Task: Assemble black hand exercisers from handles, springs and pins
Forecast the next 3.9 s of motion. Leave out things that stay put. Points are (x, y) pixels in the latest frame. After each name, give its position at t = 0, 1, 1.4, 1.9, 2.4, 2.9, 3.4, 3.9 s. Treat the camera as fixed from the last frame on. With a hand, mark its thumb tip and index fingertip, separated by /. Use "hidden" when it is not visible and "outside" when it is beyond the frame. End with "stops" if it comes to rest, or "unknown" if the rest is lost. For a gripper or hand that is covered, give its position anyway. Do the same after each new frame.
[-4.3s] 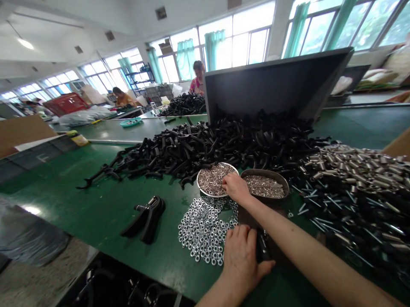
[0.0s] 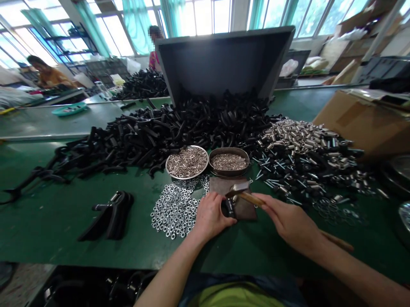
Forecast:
black exerciser handle with spring and knob: (229, 207) (245, 217) (245, 203) (249, 218) (248, 228) (237, 220) (236, 232) (232, 220)
black hooked exerciser handle: hidden hidden hidden (174, 186) (224, 206) (217, 206) (217, 219) (213, 209)
wooden-handled hammer: (285, 217) (316, 224) stops
left hand: (234, 221)/(227, 201) (204, 183)/(204, 175) (154, 151)/(148, 149) (189, 181)/(181, 183) (253, 228)/(234, 199) (239, 220)/(217, 181) (235, 232)/(218, 197) (218, 188)/(215, 174)
right hand: (264, 207)/(251, 197) (243, 200)/(239, 199) (245, 203)/(242, 207) (245, 205)/(242, 206) (244, 209)/(240, 214) (249, 199)/(238, 208) (226, 213)/(227, 218) (226, 190)/(232, 194)

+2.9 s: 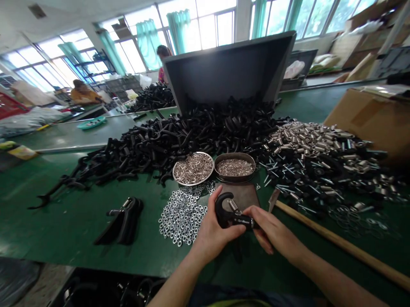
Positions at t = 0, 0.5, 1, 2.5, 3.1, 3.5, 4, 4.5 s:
black exerciser handle with spring and knob: (242, 229) (241, 242) (239, 229) (237, 230) (237, 226) (237, 229) stops
black hooked exerciser handle: (221, 213) (222, 228) (219, 217) (223, 211) (227, 207) (224, 206) (222, 210) (221, 211)
wooden-handled hammer: (333, 238) (333, 238) (333, 238) (333, 238) (333, 238) (334, 237) (303, 237) (292, 244)
left hand: (244, 228)/(221, 188) (240, 242)/(223, 204) (222, 195)/(220, 180) (227, 210)/(226, 215) (230, 210)/(229, 211) (225, 219)/(232, 207) (223, 219)/(224, 206) (221, 220)/(221, 215)
right hand: (253, 207)/(243, 216) (231, 221)/(232, 226) (232, 197)/(237, 201) (236, 192)/(233, 192) (240, 199)/(239, 196) (297, 215)/(290, 206) (279, 212)/(270, 202) (268, 225)/(245, 208)

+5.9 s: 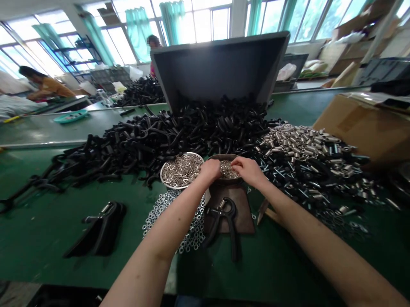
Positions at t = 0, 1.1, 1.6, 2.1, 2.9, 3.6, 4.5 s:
black exerciser handle with spring and knob: (215, 227) (219, 218) (218, 218) (213, 230) (222, 216) (222, 217) (212, 231)
wooden-handled hammer: (279, 219) (279, 219) (279, 219) (279, 219) (331, 254) (291, 233) (299, 249)
left hand: (220, 173)/(220, 170) (224, 216)/(224, 216) (224, 216)/(224, 217) (223, 216)/(222, 215) (226, 218)/(227, 219) (226, 218)/(225, 220) (228, 219)/(228, 221)
right hand: (234, 167)/(231, 167) (225, 198)/(225, 199) (227, 197)/(228, 200) (226, 197)/(225, 200) (292, 231)/(291, 226) (268, 217)/(254, 198) (282, 228)/(271, 213)

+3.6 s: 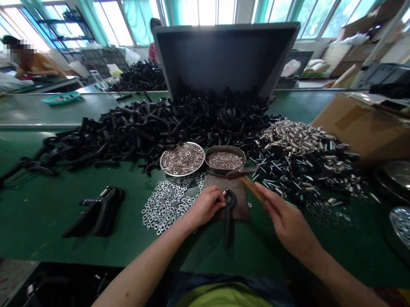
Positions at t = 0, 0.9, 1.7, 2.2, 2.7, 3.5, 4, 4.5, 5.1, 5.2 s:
black exerciser handle with spring and knob: (219, 205) (209, 217) (207, 217) (214, 205) (212, 203) (217, 199) (173, 187) (98, 211) hidden hidden
black hooked exerciser handle: (229, 218) (228, 219) (227, 220) (228, 222) (228, 220) (231, 211) (180, 199) (111, 211) hidden hidden
wooden-handled hammer: (285, 217) (289, 233) (285, 227) (284, 230) (279, 234) (299, 233) (311, 232) stops
left hand: (224, 205)/(224, 206) (226, 205)/(227, 207) (226, 204)/(225, 205) (223, 209)/(220, 196) (215, 215)/(216, 209) (218, 210)/(214, 210) (170, 197)/(170, 195) (105, 185)/(101, 182) (205, 141)/(204, 141) (207, 140)/(205, 139)
right hand: (265, 203)/(253, 186) (277, 214)/(267, 201) (278, 213)/(266, 201) (275, 216)/(262, 201) (270, 228)/(251, 205) unknown

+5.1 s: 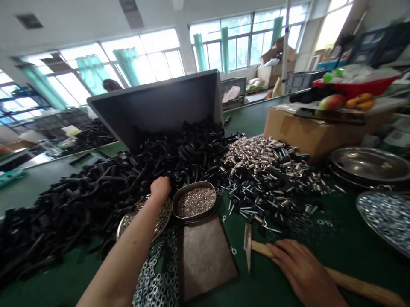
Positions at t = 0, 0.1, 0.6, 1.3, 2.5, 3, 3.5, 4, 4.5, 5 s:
black exerciser handle with socket: hidden hidden (178, 239) (123, 294) (170, 279) (172, 275) (157, 293) outside outside outside
silver coil spring: hidden hidden hidden (243, 194) (247, 205) (243, 208) (203, 295) outside (189, 304) (209, 292)
left hand: (168, 186)/(168, 185) (170, 185)/(168, 183) (187, 234)/(183, 232) (133, 286)/(135, 278) (158, 281)/(166, 274) (161, 281)/(169, 275) (173, 299)/(176, 280) outside outside outside
right hand: (278, 258)/(268, 246) (280, 249)/(268, 239) (259, 173)/(253, 173) (244, 190)/(242, 191) (246, 204)/(249, 207) (243, 209)/(244, 206) (203, 303)/(205, 287) outside/(187, 302) outside/(185, 295) (211, 295)/(206, 285)

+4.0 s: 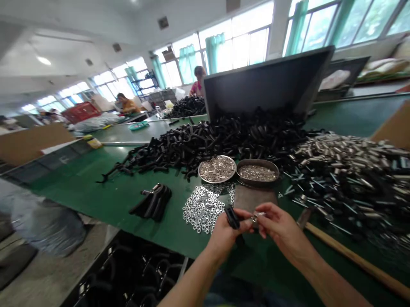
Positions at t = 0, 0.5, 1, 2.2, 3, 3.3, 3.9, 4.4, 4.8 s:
black exerciser handle with socket: (234, 223) (250, 236) (264, 239) (257, 227) (238, 220) (241, 223) (247, 225) (241, 218) (240, 218)
silver coil spring: (256, 218) (263, 209) (271, 219) (262, 211) (236, 204) (243, 206) (239, 201) (234, 197) (236, 197)
adjusting screw with black knob: hidden hidden hidden hidden hidden hidden (259, 203) (251, 208) (251, 212)
left hand: (254, 222)/(252, 217) (264, 227)/(258, 224) (283, 244)/(271, 244) (264, 221)/(261, 226) (233, 198)/(245, 208) (237, 200)/(241, 208) (242, 203)/(245, 209) (240, 201)/(241, 210) (240, 203)/(242, 210)
right hand: (257, 215)/(257, 213) (261, 212)/(261, 205) (273, 221)/(269, 215) (263, 220)/(257, 222) (285, 170)/(281, 170) (284, 170)/(279, 169) (266, 203)/(260, 199) (252, 210)/(248, 207) (253, 207)/(249, 204)

